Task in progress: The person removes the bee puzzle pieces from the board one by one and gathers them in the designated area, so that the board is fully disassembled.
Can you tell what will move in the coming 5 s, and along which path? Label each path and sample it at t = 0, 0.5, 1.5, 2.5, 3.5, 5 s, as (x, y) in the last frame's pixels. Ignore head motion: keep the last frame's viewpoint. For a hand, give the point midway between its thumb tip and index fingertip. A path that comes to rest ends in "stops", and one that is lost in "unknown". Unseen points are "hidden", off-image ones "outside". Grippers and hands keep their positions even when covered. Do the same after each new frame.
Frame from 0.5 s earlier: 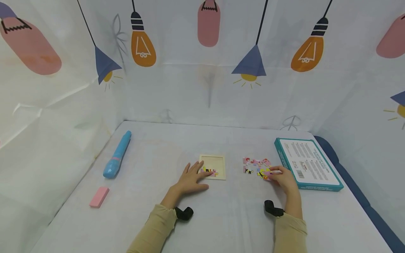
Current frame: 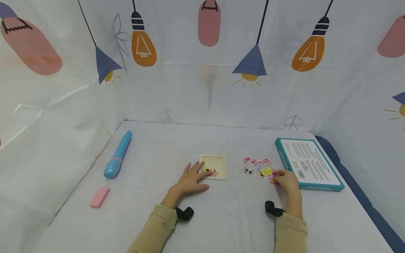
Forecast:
pink puzzle piece with yellow bee part: (213, 172) (213, 172) (214, 171) (213, 171) (260, 177) (262, 178)
right hand: (276, 179) (268, 168) (215, 173) (216, 172) (266, 180) (213, 168)

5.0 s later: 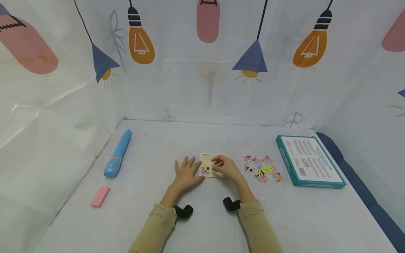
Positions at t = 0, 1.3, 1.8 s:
pink puzzle piece with bee stripes: (206, 169) (231, 169) (249, 173)
right hand: (213, 167) (233, 166) (251, 175)

